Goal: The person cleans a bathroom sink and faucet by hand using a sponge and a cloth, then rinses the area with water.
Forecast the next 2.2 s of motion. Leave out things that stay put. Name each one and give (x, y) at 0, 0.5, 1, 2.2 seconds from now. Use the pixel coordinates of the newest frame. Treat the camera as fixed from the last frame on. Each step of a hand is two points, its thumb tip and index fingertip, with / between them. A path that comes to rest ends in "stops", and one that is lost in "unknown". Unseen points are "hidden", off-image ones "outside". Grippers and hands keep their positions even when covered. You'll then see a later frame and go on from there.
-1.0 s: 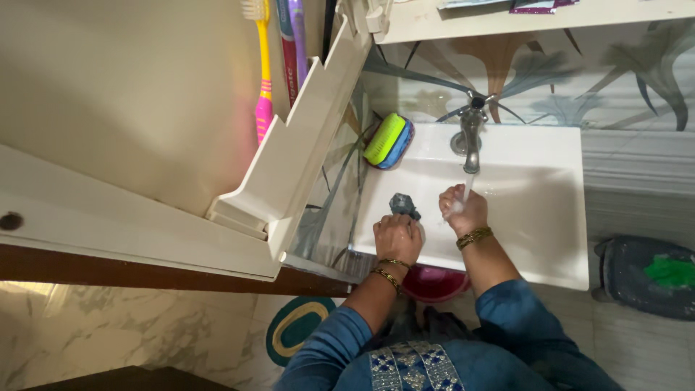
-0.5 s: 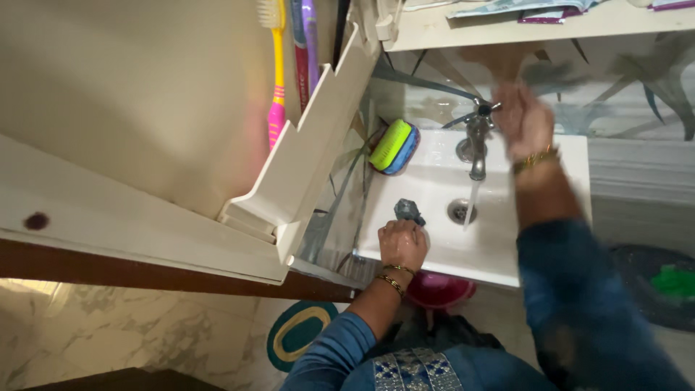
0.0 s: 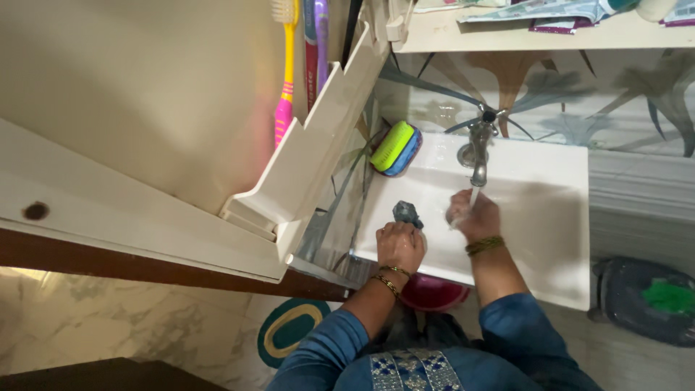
right hand: (474, 191)/(468, 195) (529, 6)/(509, 13) (477, 185)/(475, 190) (472, 192)/(468, 191)

